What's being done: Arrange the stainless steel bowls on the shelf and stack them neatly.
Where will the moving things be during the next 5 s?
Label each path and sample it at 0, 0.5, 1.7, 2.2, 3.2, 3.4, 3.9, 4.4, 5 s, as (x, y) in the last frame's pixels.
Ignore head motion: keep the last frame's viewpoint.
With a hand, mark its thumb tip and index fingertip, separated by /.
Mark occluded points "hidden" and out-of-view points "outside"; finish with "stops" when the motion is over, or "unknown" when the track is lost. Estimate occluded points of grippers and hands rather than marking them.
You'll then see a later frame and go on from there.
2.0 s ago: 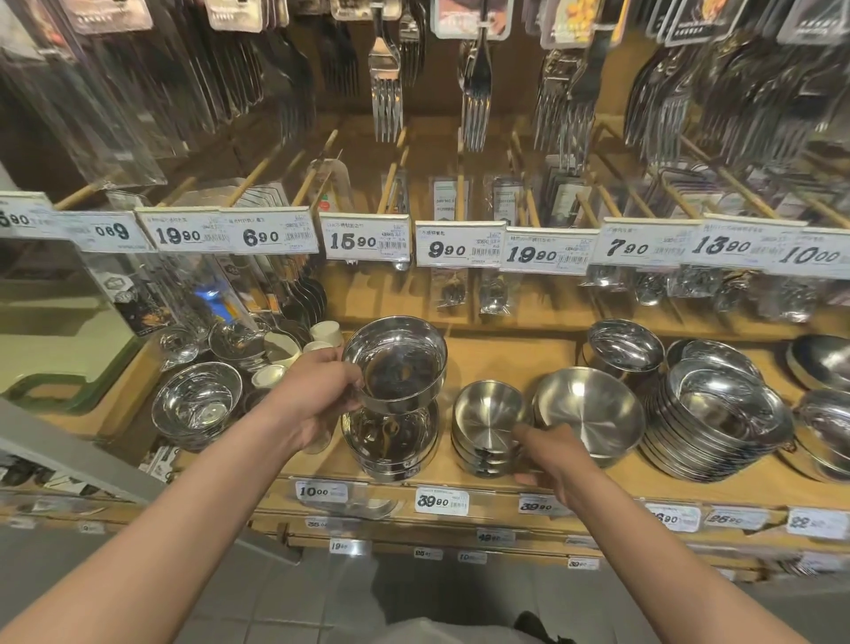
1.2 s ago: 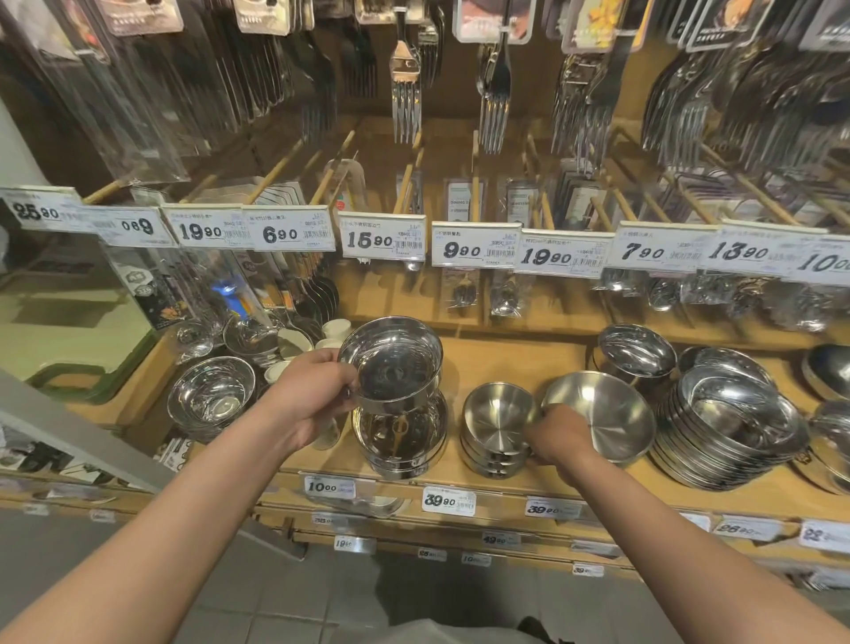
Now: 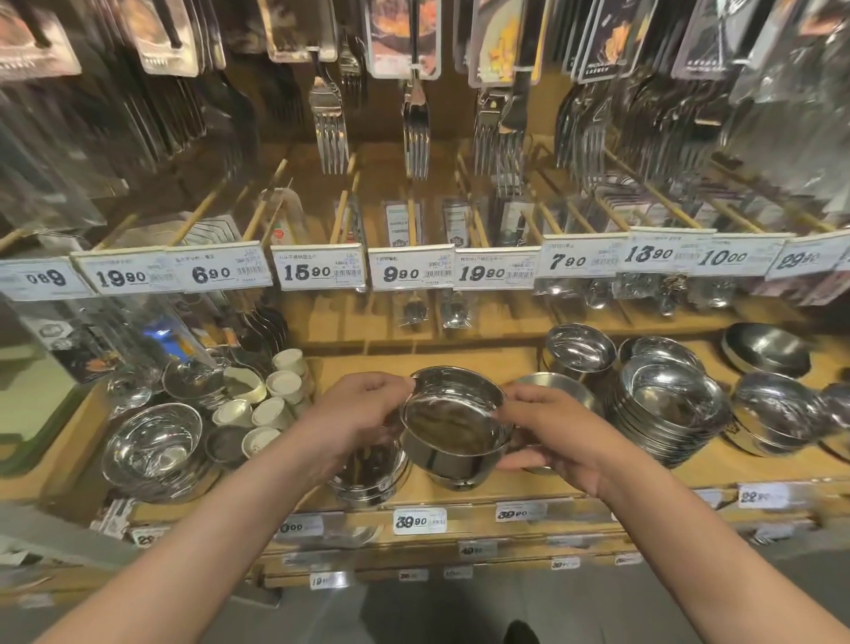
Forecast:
polished steel bowl: (454, 422) (495, 405) outside outside (805, 395) (800, 395) (809, 395) (811, 401) (816, 392)
stack of polished steel bowls: (774, 413) (774, 413) (774, 413) (765, 417) (786, 432) (782, 433) (779, 434) (789, 441) (801, 439)
left hand: (414, 380)/(421, 392) (470, 412)/(466, 413) (791, 402)/(753, 397) (766, 413)/(754, 417) (760, 399)/(768, 406) (753, 404)/(762, 409) (772, 380)/(777, 381) (780, 408)/(750, 401) (767, 391)/(757, 401)
right hand: (489, 419)/(477, 416) (530, 419)/(525, 422) outside outside (822, 393)/(826, 406) (812, 400)/(812, 410) (820, 416)/(807, 415) (826, 415)/(835, 422) (835, 412)/(835, 411)

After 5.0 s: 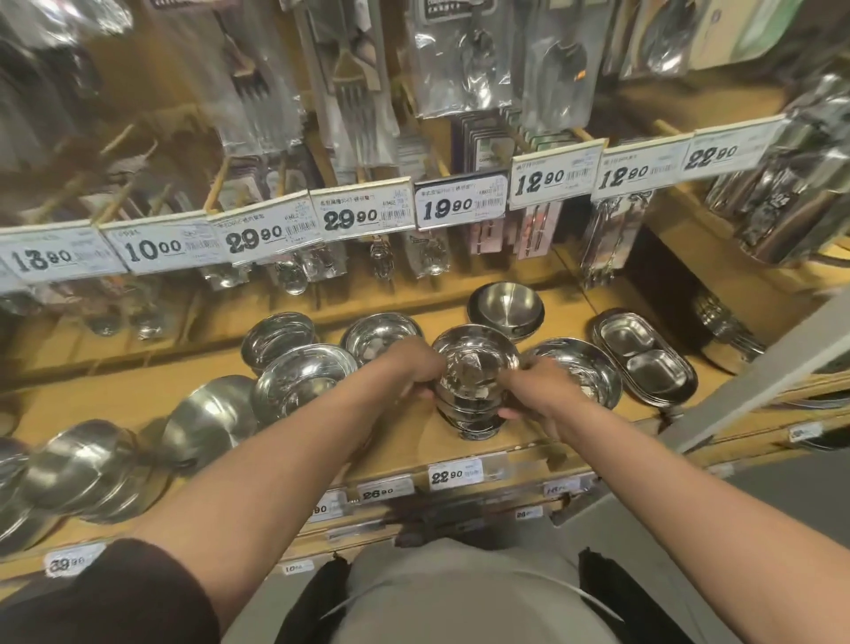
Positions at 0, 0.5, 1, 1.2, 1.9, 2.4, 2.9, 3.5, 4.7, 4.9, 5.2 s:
polished steel bowl: (473, 363) (472, 369) (476, 368) (477, 371) (462, 370) (459, 371) (459, 378) stops
small brushed steel bowl: (506, 305) (506, 305) (506, 305) (506, 305) (506, 305) (506, 305) (507, 301) (501, 306) (201, 398) (69, 453) (21, 453)
left hand: (436, 366)/(433, 378) (440, 381)/(436, 374) (442, 384)/(437, 377) (439, 385)/(436, 377) (430, 372)/(422, 373) (436, 374)/(422, 371) (402, 329)/(407, 325) (319, 302)/(329, 293) (135, 420)/(150, 427) (11, 484)/outside outside
right hand: (494, 381)/(503, 378) (490, 385)/(507, 380) (501, 379)/(516, 362) (497, 382)/(514, 366) (489, 375)/(495, 367) (492, 360)/(495, 351) (517, 304)/(525, 309) (512, 305)/(533, 308) (232, 415)/(240, 389) (99, 465)/(121, 431) (47, 460)/(84, 436)

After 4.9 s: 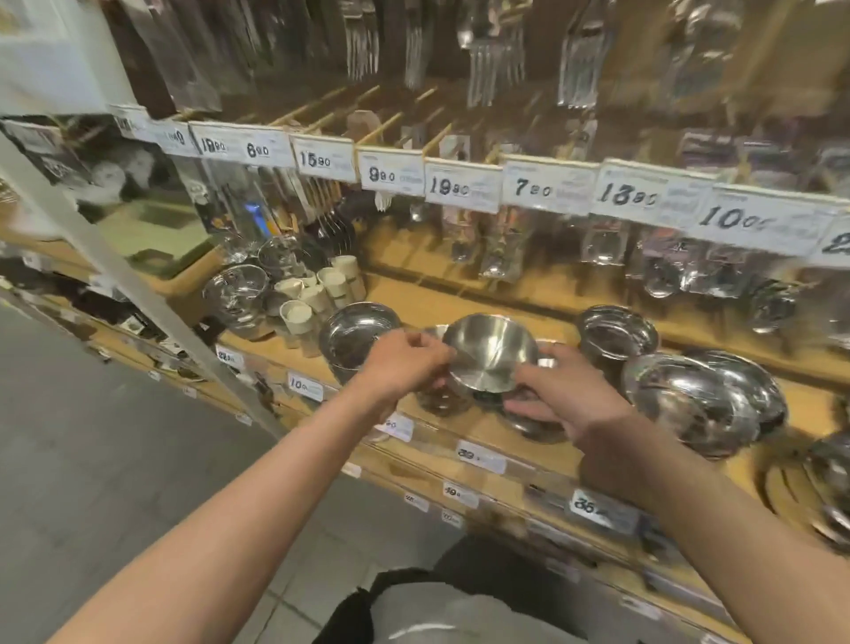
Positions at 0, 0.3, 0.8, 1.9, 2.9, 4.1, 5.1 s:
stack of small brushed steel bowls: (438, 392) (438, 392) (438, 392) (435, 380) (451, 354) stops
small brushed steel bowl: (489, 353) (430, 330) (444, 340) (442, 338) (455, 317) stops
stack of wide polished steel bowls: (359, 339) (359, 339) (359, 339) (359, 339) (359, 339) (378, 327) (377, 331)
left hand: (451, 356)/(444, 358) (396, 331)/(393, 333) (409, 334)/(406, 344) (414, 323)/(428, 345) (432, 304)/(445, 323) (341, 307)/(348, 327) (353, 339)/(353, 347)
right hand: (506, 374)/(516, 353) (444, 345)/(462, 339) (470, 355)/(472, 355) (477, 340)/(457, 353) (484, 322)/(454, 332) (383, 351)/(396, 332) (376, 344)/(389, 341)

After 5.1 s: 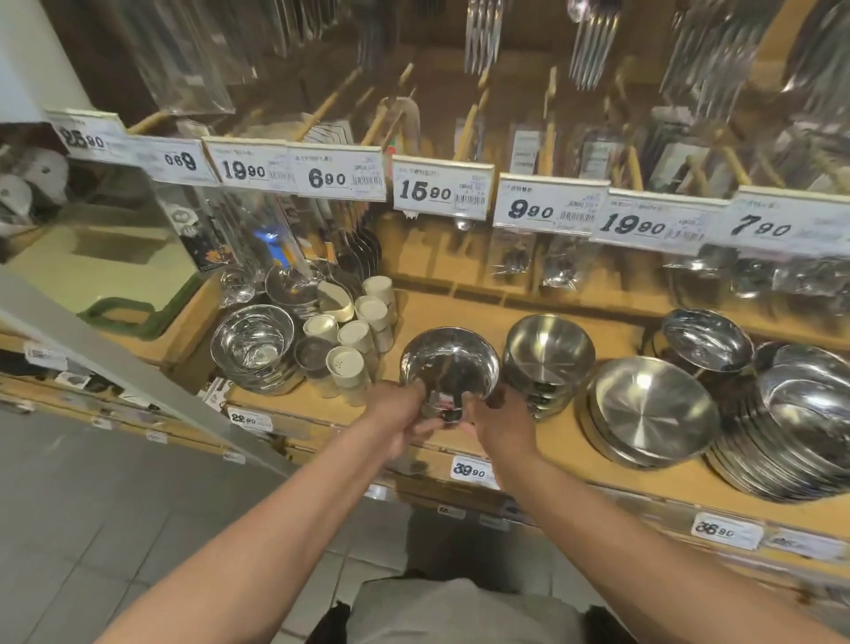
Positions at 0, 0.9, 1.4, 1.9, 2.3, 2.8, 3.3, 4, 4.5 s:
stack of wide polished steel bowls: (449, 373) (442, 370) (447, 354) stops
left hand: (427, 388)/(427, 396) (406, 366)/(403, 374) (415, 363)/(415, 371) (575, 441)/(571, 451) (609, 453)/(620, 461) (612, 434)/(624, 430) (597, 427)/(589, 423) (606, 432)/(586, 421) (613, 434)/(600, 427)
right hand: (464, 394)/(471, 384) (452, 395)/(466, 392) (457, 393)/(467, 383) (777, 515)/(761, 516) (809, 558)/(798, 563) (655, 435)/(670, 447) (680, 436)/(679, 444) (673, 437)/(680, 411) (691, 442)/(709, 410)

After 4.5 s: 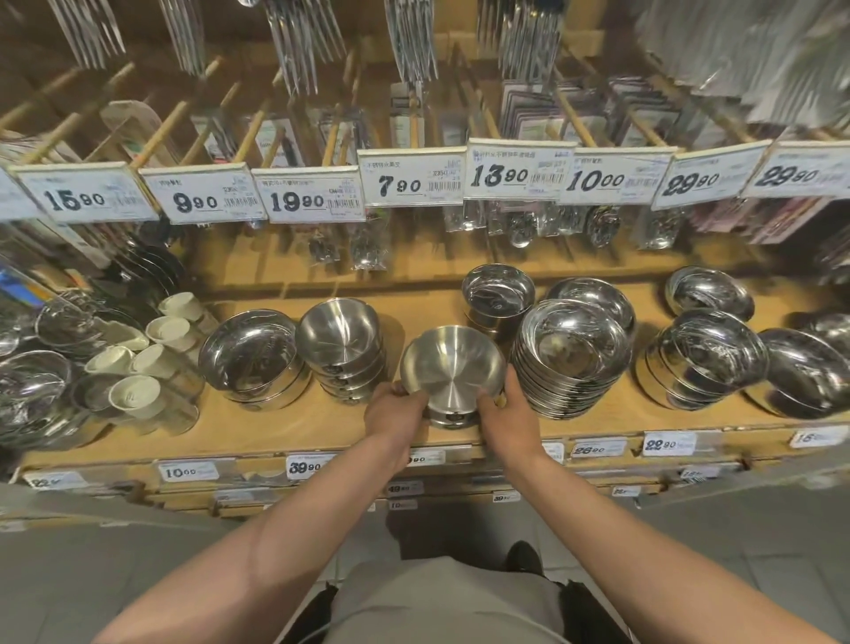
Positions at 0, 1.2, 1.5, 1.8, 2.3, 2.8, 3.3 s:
stack of wide brushed steel bowls: (452, 373) (450, 355) (451, 367) stops
polished steel bowl: (498, 292) (498, 292) (498, 292) (498, 292) (504, 288) (488, 309) (513, 291)
left hand: (422, 396)/(412, 393) (426, 383)/(415, 379) (453, 383)/(448, 373) (483, 310)/(488, 315) (490, 289)/(488, 290) (485, 291)/(476, 290) (498, 279)/(506, 282)
right hand: (480, 387)/(497, 354) (472, 380)/(479, 364) (543, 376)/(534, 373) (659, 315)/(646, 315) (680, 279)/(663, 282) (691, 259)/(673, 259) (729, 264)/(710, 261)

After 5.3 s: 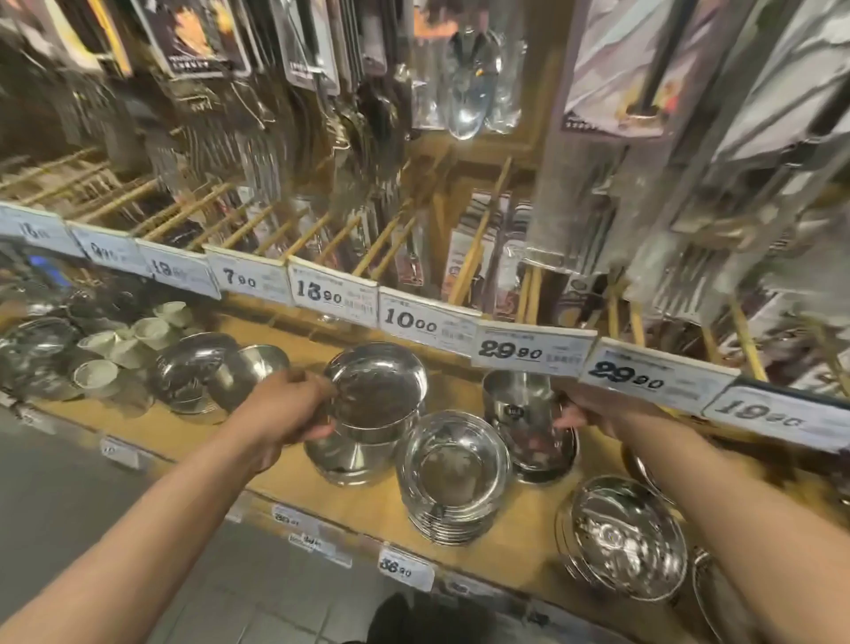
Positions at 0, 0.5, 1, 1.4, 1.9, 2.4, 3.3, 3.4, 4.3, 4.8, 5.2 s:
polished steel bowl: (375, 390) (499, 423) (495, 447) (403, 441) (121, 389) (94, 365) (116, 342) (114, 342) (199, 374) (403, 527) (643, 599)
small steel bowl with green sticker: (522, 402) (681, 461) (713, 507) (606, 493) (363, 413) (285, 390) (238, 363) (237, 364) hidden hidden hidden
left hand: (333, 390)/(334, 389) (444, 436)/(447, 432) (440, 462)/(445, 459) (347, 464)/(355, 466) (68, 414)/(67, 413) (52, 398)/(52, 391) (79, 356)/(70, 347) (78, 356)/(67, 348) (166, 362)/(161, 360) (385, 469)/(377, 491) (573, 583)/(568, 588)
right hand: (550, 376)/(549, 386) (722, 472)/(730, 483) (777, 530)/(753, 523) (656, 507)/(642, 502) (395, 423)/(387, 422) (321, 365)/(311, 389) (270, 364)/(252, 365) (271, 362)/(249, 361) (282, 366)/(281, 368) (450, 537)/(438, 514) (705, 636)/(677, 610)

